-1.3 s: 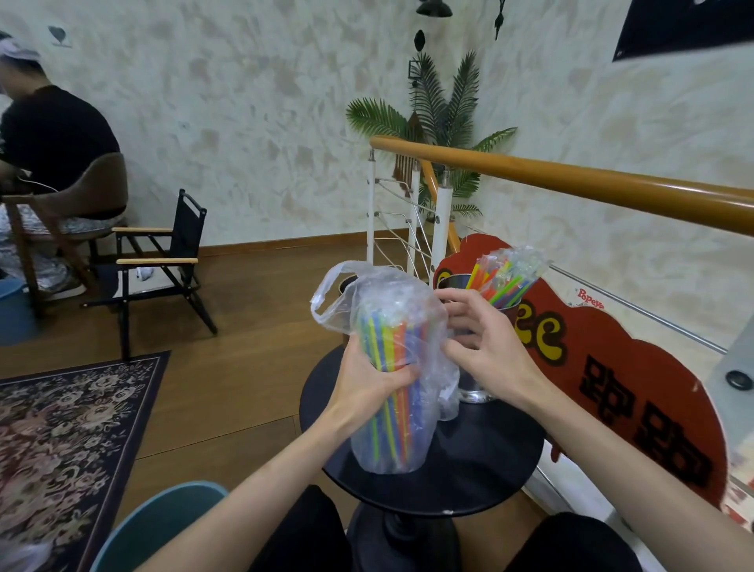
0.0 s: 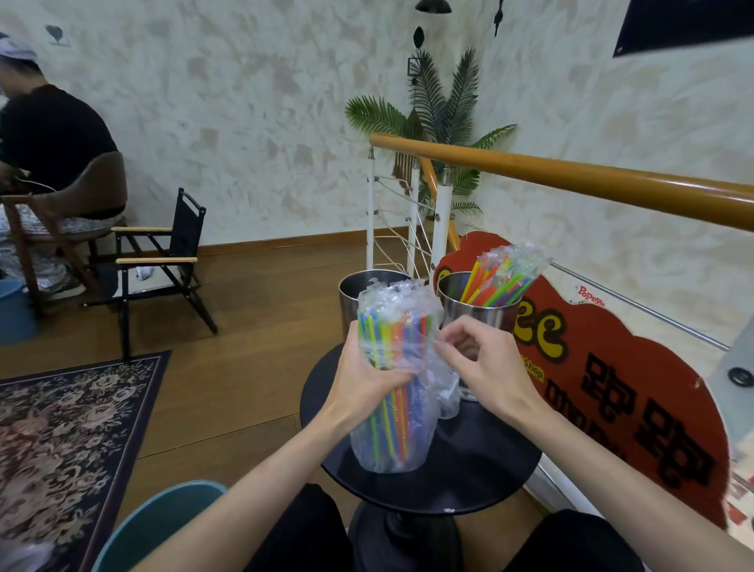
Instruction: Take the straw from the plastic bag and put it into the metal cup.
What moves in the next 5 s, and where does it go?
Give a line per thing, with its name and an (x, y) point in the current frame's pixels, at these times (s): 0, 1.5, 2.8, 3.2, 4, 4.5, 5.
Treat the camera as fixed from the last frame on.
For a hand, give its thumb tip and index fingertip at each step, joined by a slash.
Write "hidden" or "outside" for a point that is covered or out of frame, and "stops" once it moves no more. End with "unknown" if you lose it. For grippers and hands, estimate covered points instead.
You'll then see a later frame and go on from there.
bundle of colorful wrapped straws: (395, 372) (405, 372) (424, 366) (424, 362) (432, 362) (445, 360) (466, 338)
clear plastic straw bag: (398, 395) (389, 431) (402, 421) (410, 421) (420, 421) (426, 417) (468, 398)
shiny metal cup: (356, 304) (356, 304) (356, 304) (356, 304) (356, 304) (356, 304) (378, 318)
left hand: (416, 371)/(387, 322) (421, 427)/(414, 342) (389, 373)/(390, 385) (382, 376)/(386, 367) (405, 360)/(411, 355) (392, 352)/(385, 341) (392, 337)/(346, 292)
right hand: (435, 342)/(436, 343) (403, 393)/(396, 361) (395, 402)/(407, 352) (400, 412)/(414, 344) (401, 409)/(421, 338) (416, 392)/(431, 342) (436, 376)/(460, 312)

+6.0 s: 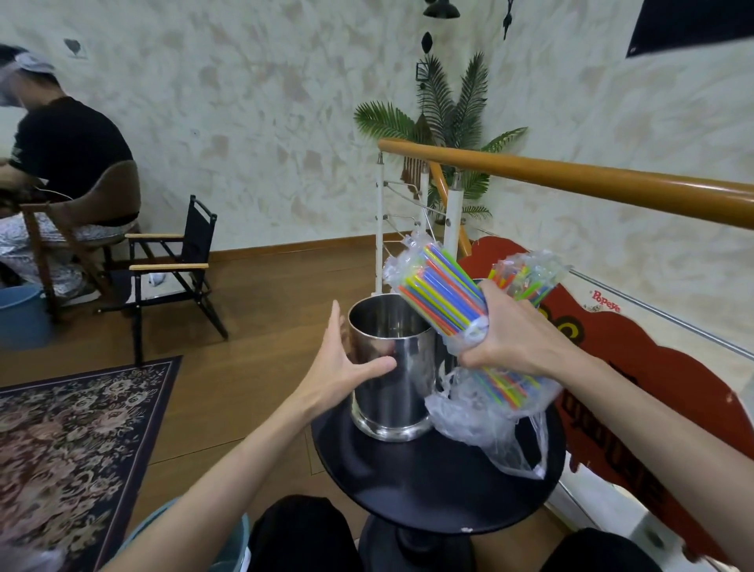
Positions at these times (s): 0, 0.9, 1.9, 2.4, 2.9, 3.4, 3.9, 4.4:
bundle of colorful wrapped straws: (469, 324) (440, 295) (421, 307) (411, 312) (400, 313) (404, 308) stops
clear plastic straw bag: (501, 372) (495, 292) (487, 291) (462, 301) (465, 282) (478, 291) (496, 302) (548, 304)
translucent plastic bag with handles: (485, 425) (485, 425) (485, 425) (485, 425) (485, 425) (485, 425) (485, 425) (501, 407)
left hand: (399, 362)/(336, 297) (400, 293)/(403, 283) (384, 309)/(398, 303) (379, 320)/(383, 293) (398, 345)/(390, 292) (398, 344)/(365, 272) (405, 370)/(393, 343) (473, 477)/(492, 389)
right hand: (458, 363)/(474, 314) (469, 330)/(463, 303) (443, 304)/(414, 259) (417, 316)/(387, 268) (421, 293)/(388, 234) (432, 299)/(400, 216) (486, 335)/(464, 230) (541, 345)/(518, 217)

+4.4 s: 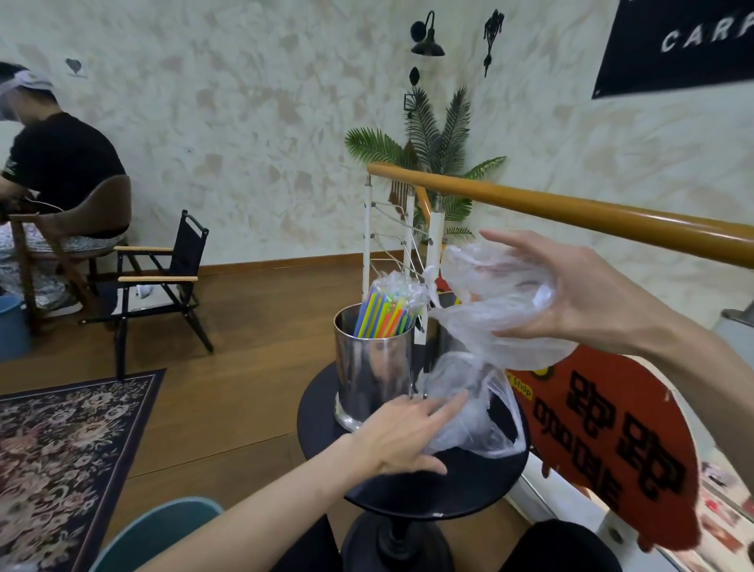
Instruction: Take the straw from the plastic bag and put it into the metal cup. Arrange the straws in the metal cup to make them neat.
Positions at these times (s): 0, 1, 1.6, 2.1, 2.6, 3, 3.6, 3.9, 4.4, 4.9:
clear plastic straw bag: (501, 304) (441, 419) (450, 416) (444, 456) (447, 450) (438, 441) (436, 441) (430, 434) (426, 428) (440, 439)
translucent plastic bag with handles: (471, 403) (355, 376) (408, 442) (413, 474) (438, 450) (431, 441) (432, 443) (425, 436) (421, 430) (438, 441)
left hand: (445, 467)/(464, 388) (351, 381)/(350, 360) (421, 414)/(449, 415) (438, 450)/(421, 432) (422, 413)/(422, 404) (423, 453)/(418, 420) (391, 442)/(413, 438) (410, 441)/(403, 373) (394, 434)/(406, 413) (425, 452)/(432, 384)
right hand: (496, 338)/(477, 233) (433, 467)/(442, 365) (431, 476)/(463, 364) (425, 499)/(451, 373) (463, 454)/(461, 429) (446, 444)/(455, 428) (424, 444)/(423, 402) (451, 440)/(445, 436) (432, 443)/(430, 388) (448, 429)/(449, 424)

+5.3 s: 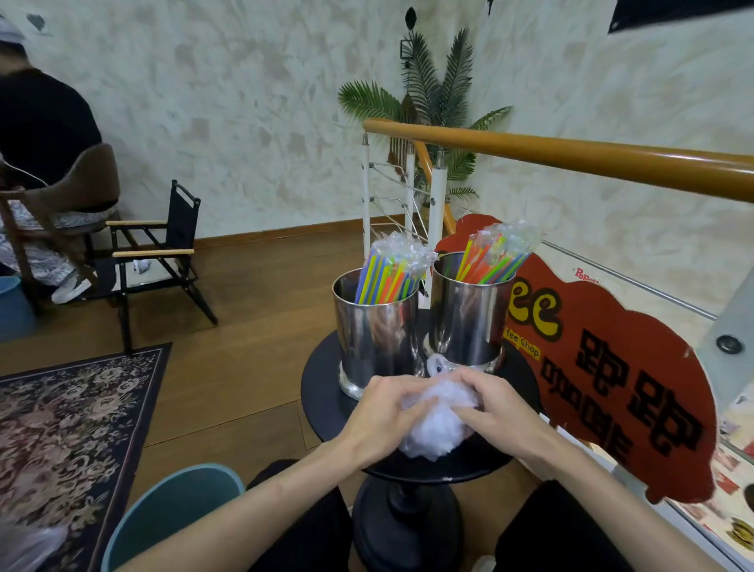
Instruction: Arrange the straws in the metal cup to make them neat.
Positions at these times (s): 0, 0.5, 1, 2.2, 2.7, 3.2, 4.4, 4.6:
bundle of colorful wrapped straws: (389, 277) (389, 277) (389, 277) (366, 285) (348, 288) stops
clear plastic straw bag: (437, 416) (447, 401) (429, 406) (430, 332) (390, 324) (386, 311) (388, 312) (391, 315)
translucent plastic bag with handles: (434, 419) (445, 402) (427, 409) (428, 334) (389, 325) (386, 312) (388, 313) (391, 316)
shiny metal cup: (377, 334) (377, 334) (377, 334) (359, 342) (342, 345) stops
left hand: (436, 390)/(448, 377) (441, 401)/(439, 395) (412, 405)/(401, 405) (367, 375)/(335, 322) (349, 377)/(319, 326) stops
right hand: (451, 405)/(438, 391) (459, 411)/(445, 402) (450, 404)/(448, 361) (441, 355)/(443, 333) (401, 340)/(407, 331) (395, 332)/(406, 333) (391, 342)/(403, 313) (395, 341)/(409, 317)

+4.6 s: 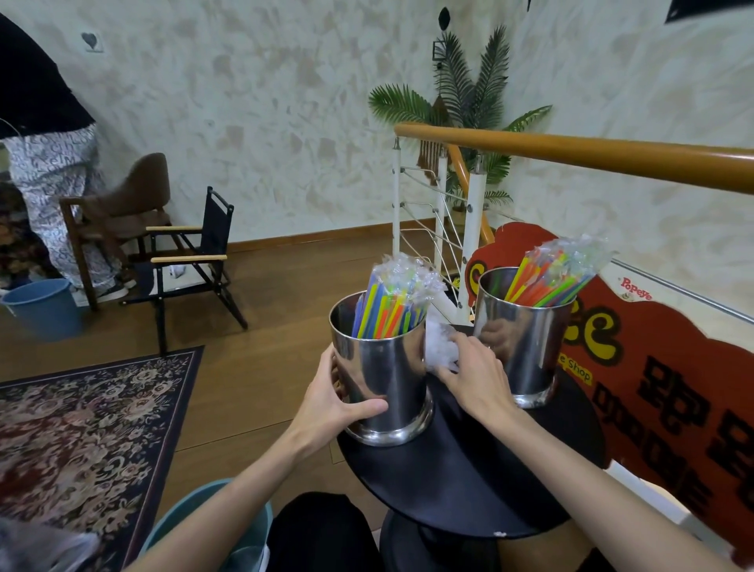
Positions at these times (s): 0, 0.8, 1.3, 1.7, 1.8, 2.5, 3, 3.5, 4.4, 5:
bundle of colorful wrapped straws: (390, 309) (465, 325) (500, 334) (506, 333) (504, 330) (494, 328) (499, 332) (491, 329) (499, 322) (487, 336)
clear plastic straw bag: (439, 346) (435, 355) (430, 364) stops
translucent plastic bag with handles: (439, 347) (435, 355) (430, 364) stops
shiny metal cup: (382, 373) (446, 398) (477, 415) (480, 425) stops
blue wrapped straw: hidden hidden hidden hidden hidden (455, 318) (458, 308) (457, 308) (446, 303) (475, 270)
left hand: (390, 408)/(358, 347) (437, 430)/(410, 361) (434, 389)/(425, 364) (501, 343)/(487, 295) (501, 344)/(482, 285) (487, 333)/(463, 322) (492, 310)/(459, 303) (476, 297)/(471, 311) (465, 295)/(465, 284) (432, 286)/(447, 275)
right hand: (435, 364)/(450, 337) (486, 418)/(496, 367) (522, 421)/(530, 364) (514, 397)/(532, 338) (521, 385)/(524, 337) (524, 344)/(505, 344) (607, 280)/(607, 256) (494, 345)/(498, 338) (452, 334)/(458, 326) (481, 296)/(464, 287)

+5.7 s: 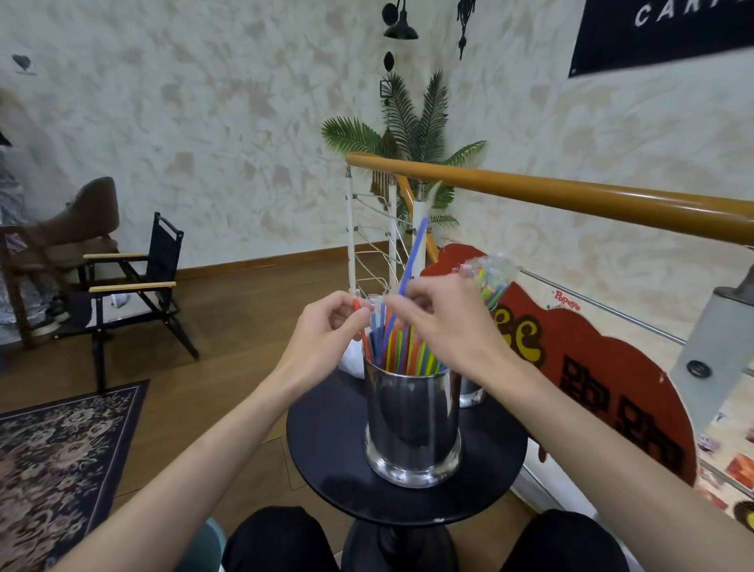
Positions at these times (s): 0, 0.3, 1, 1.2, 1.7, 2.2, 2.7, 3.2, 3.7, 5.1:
bundle of colorful wrapped straws: (415, 344) (424, 328) (417, 336) (414, 336) (412, 334) (409, 334) (409, 334) (410, 333) (409, 331) (405, 339)
blue wrapped straw: (404, 283) (376, 325) (369, 333) (369, 336) (371, 335) (371, 335) (376, 338) (367, 331) (365, 322) (363, 330)
pair of yellow and blue straws: hidden hidden hidden hidden (415, 335) (412, 327) (406, 329) (394, 331) (393, 320) (411, 255)
left hand: (366, 307)/(373, 310) (371, 299)/(377, 303) (387, 341)/(379, 333) (390, 346)/(388, 342) (402, 343)/(400, 343) (404, 342)/(400, 340) (409, 352)/(401, 348) (393, 338)/(392, 337) (391, 327)/(393, 326) (374, 335)/(373, 332)
right hand: (386, 294)/(397, 318) (376, 355)/(402, 366) (409, 337)/(435, 349) (404, 329)/(430, 338) (411, 330)/(419, 334) (410, 327)/(424, 321) (410, 329)/(421, 323) (399, 340)/(400, 336) (392, 345)/(396, 342) (393, 283)/(397, 296)

